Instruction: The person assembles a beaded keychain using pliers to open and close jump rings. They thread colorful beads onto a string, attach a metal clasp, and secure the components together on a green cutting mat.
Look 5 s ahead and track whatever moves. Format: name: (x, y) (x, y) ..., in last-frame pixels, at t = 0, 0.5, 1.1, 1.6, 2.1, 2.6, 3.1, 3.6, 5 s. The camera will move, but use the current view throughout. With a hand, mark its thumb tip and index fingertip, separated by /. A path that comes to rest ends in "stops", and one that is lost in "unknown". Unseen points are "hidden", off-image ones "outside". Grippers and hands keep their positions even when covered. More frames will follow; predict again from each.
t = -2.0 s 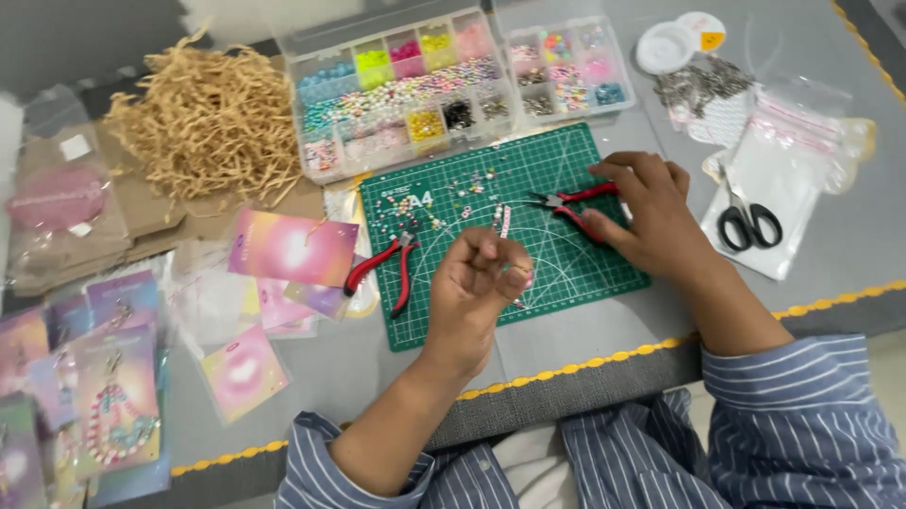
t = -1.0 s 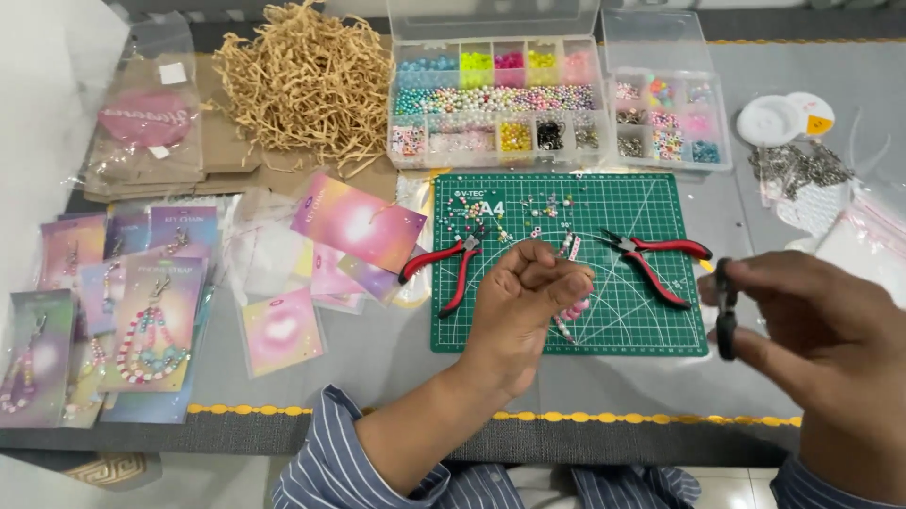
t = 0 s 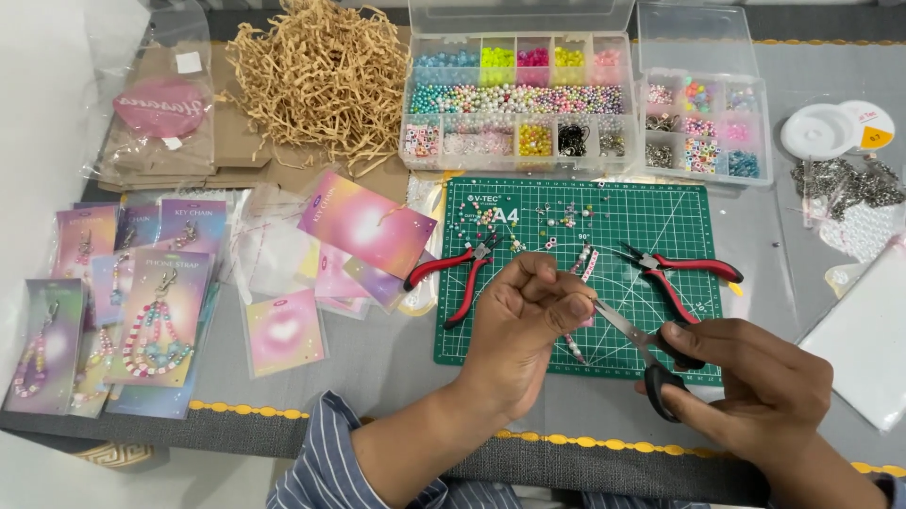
black-handled scissors: (648, 349) (648, 350) (651, 343) (826, 311) (800, 334) (824, 341) stops
pink heart bead strand: (586, 318) (585, 320) (585, 314) (553, 303) (522, 292) (482, 296) hidden hidden (602, 348)
left hand: (583, 305)/(555, 281) (586, 311)/(551, 287) (584, 301)/(550, 280) (548, 278)/(529, 263) (530, 265)/(512, 243) (496, 262)/(484, 244) (495, 264)/(483, 250) (524, 285)/(517, 269) (555, 319)/(600, 285)
right hand: (656, 380)/(677, 335) (655, 371)/(683, 338) (656, 354)/(675, 335) (811, 322)/(842, 304) (805, 330)/(811, 317) (571, 260)/(570, 254) (561, 252)/(561, 260) (802, 230)/(799, 216) (633, 330)/(637, 341)

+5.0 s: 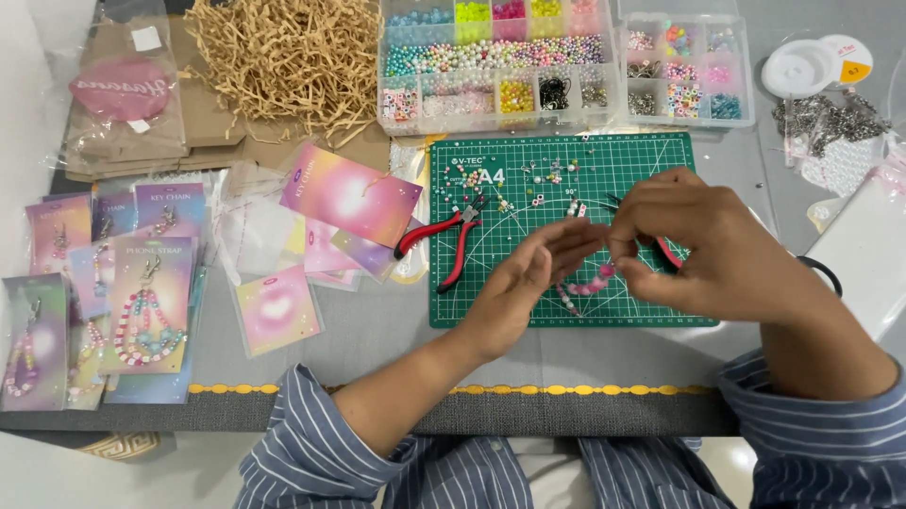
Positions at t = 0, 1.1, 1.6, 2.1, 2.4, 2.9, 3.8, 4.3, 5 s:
pink heart bead strand: (595, 281) (596, 252) stops
left hand: (546, 254)/(590, 224) (603, 305)/(576, 248) (597, 305)/(572, 262) (577, 333)/(583, 293) (543, 267)/(528, 214) outside/(409, 4) (482, 204)/(481, 189) (482, 218)/(474, 199) (504, 202)/(492, 180)
right hand: (623, 262)/(628, 272) (591, 203)/(599, 203) (588, 198)/(581, 191) (656, 256)/(647, 207) (660, 243)/(666, 185) (750, 21)/(741, 14) (594, 100)/(595, 97) (597, 86)/(619, 102) (611, 80)/(616, 88)

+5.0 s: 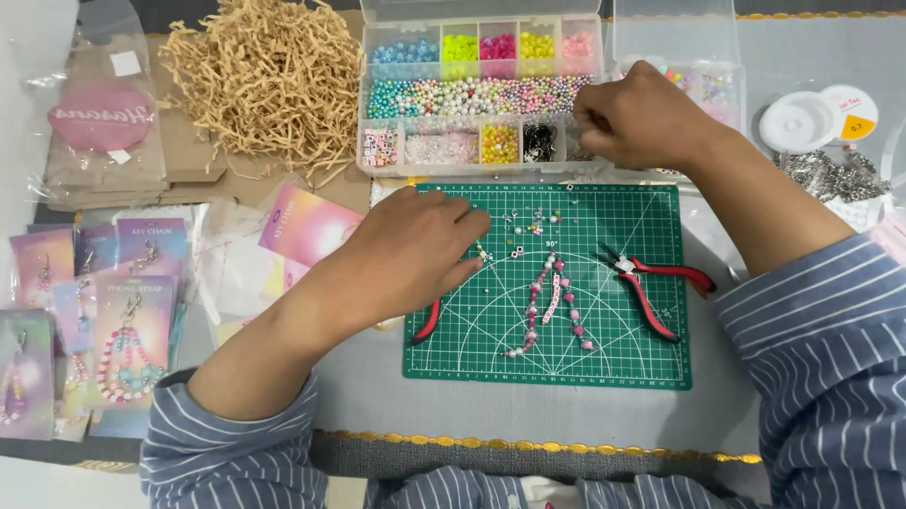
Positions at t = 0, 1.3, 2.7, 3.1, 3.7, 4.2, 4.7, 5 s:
left hand: (477, 265)/(466, 241) (563, 329)/(571, 320) (574, 389)/(580, 381) (554, 349)/(561, 342) (389, 230)/(390, 238) (357, 204)/(356, 217) (370, 198)/(369, 217) (372, 205)/(368, 221)
right hand: (599, 127)/(604, 137) (582, 293)/(578, 284) (588, 368)/(594, 366) (615, 321)/(613, 321) (687, 235)/(678, 247) (616, 119)/(602, 125) (587, 129)/(583, 133) (516, 205)/(516, 203)

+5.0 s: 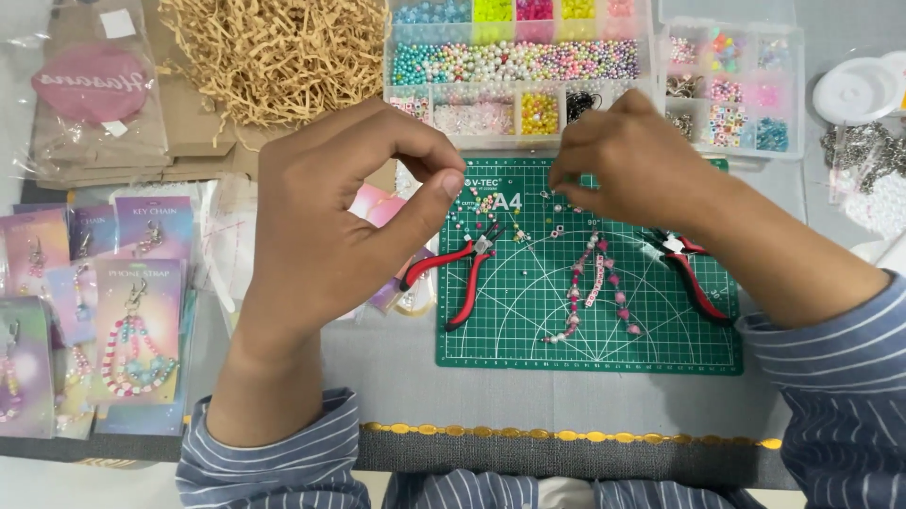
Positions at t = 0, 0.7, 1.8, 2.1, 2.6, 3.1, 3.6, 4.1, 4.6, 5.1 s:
red-handled round-nose pliers: (688, 260) (688, 260) (688, 260) (688, 260) (688, 260) (710, 264) (683, 342) (675, 338) stops
left hand: (455, 166)/(448, 187) (472, 178)/(465, 192) (633, 303)/(622, 303) (638, 298)/(636, 289) (577, 215)/(567, 223) (552, 199)/(543, 213) (623, 257)/(608, 259) (629, 268)/(616, 262) (629, 269)/(617, 265) (633, 266)/(624, 262)
right hand: (561, 181)/(561, 179) (548, 190)/(559, 199) (620, 288)/(625, 285) (635, 276)/(636, 273) (699, 305)/(705, 243) (700, 298)/(713, 239) (692, 343)/(625, 341) (684, 333)/(621, 335) stops

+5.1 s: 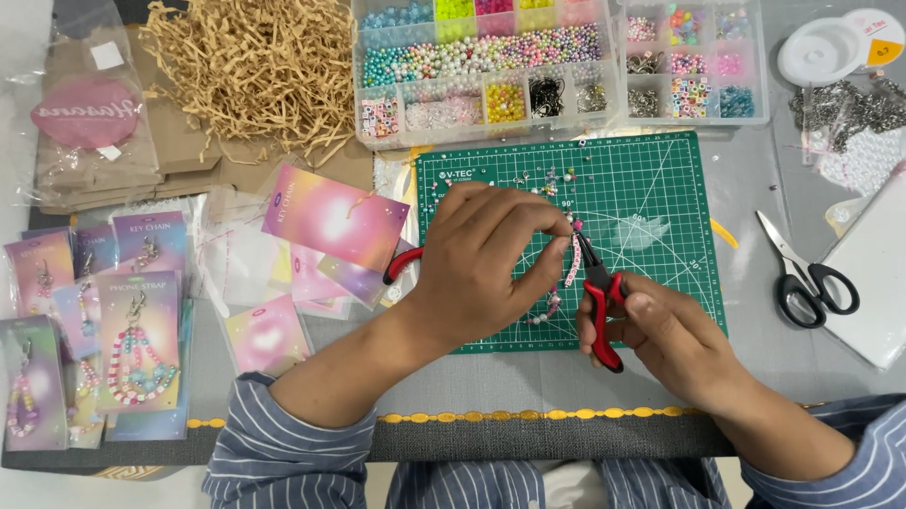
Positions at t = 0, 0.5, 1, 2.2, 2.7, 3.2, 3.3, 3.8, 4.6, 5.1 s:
red-handled round-nose pliers: (607, 297) (596, 301) (578, 333) (591, 318) (705, 233) (833, 189) (842, 189) (869, 189) (882, 183) (891, 182)
left hand: (566, 235)/(561, 232) (558, 232)/(554, 240) (549, 260)/(551, 255) (558, 251)/(559, 256) (491, 180)/(494, 189) (470, 191)/(499, 192) (484, 167)/(521, 156) (560, 78)/(578, 99) (557, 87)/(578, 106) (607, 84)/(629, 107)
right hand: (634, 293)/(580, 311) (623, 302)/(573, 319) (605, 330)/(555, 364) (617, 319)/(566, 346) (745, 240)/(669, 240) (857, 218)/(782, 200) (856, 222)/(770, 213) (852, 225)/(767, 233) (849, 233)/(791, 231) (857, 231)/(770, 235)

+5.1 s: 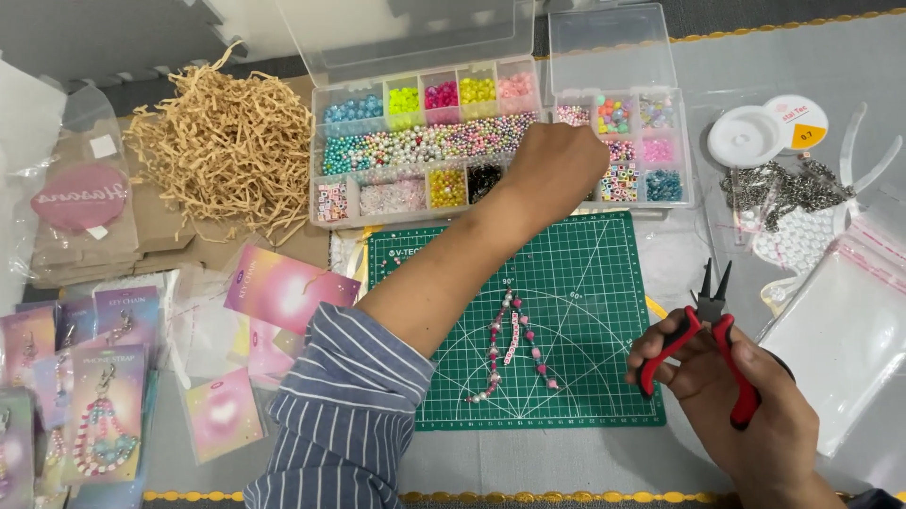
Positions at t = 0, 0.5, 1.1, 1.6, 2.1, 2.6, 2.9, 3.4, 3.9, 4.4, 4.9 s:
red-handled round-nose pliers: (705, 327) (705, 330) (632, 334) (536, 384) (518, 403) (513, 406) (514, 402) (595, 312) (584, 317) (578, 320) (575, 319)
left hand: (548, 166)/(569, 187) (553, 172)/(560, 184) (502, 286)/(512, 277) (459, 347)/(470, 338) (469, 349)/(474, 340) (464, 352)/(464, 347) (474, 351)/(470, 346) (450, 359)/(456, 363) (425, 380)/(444, 385) (458, 366)/(465, 369) (421, 410)/(442, 416)
right hand: (741, 339)/(671, 333) (741, 342)/(673, 333) (659, 343)/(608, 324) (554, 398)/(521, 390) (542, 412)/(498, 410) (535, 411)/(492, 418) (535, 405)/(495, 413) (616, 332)/(573, 317) (604, 339)/(563, 321) (597, 339)/(556, 324) (596, 337)/(555, 322)

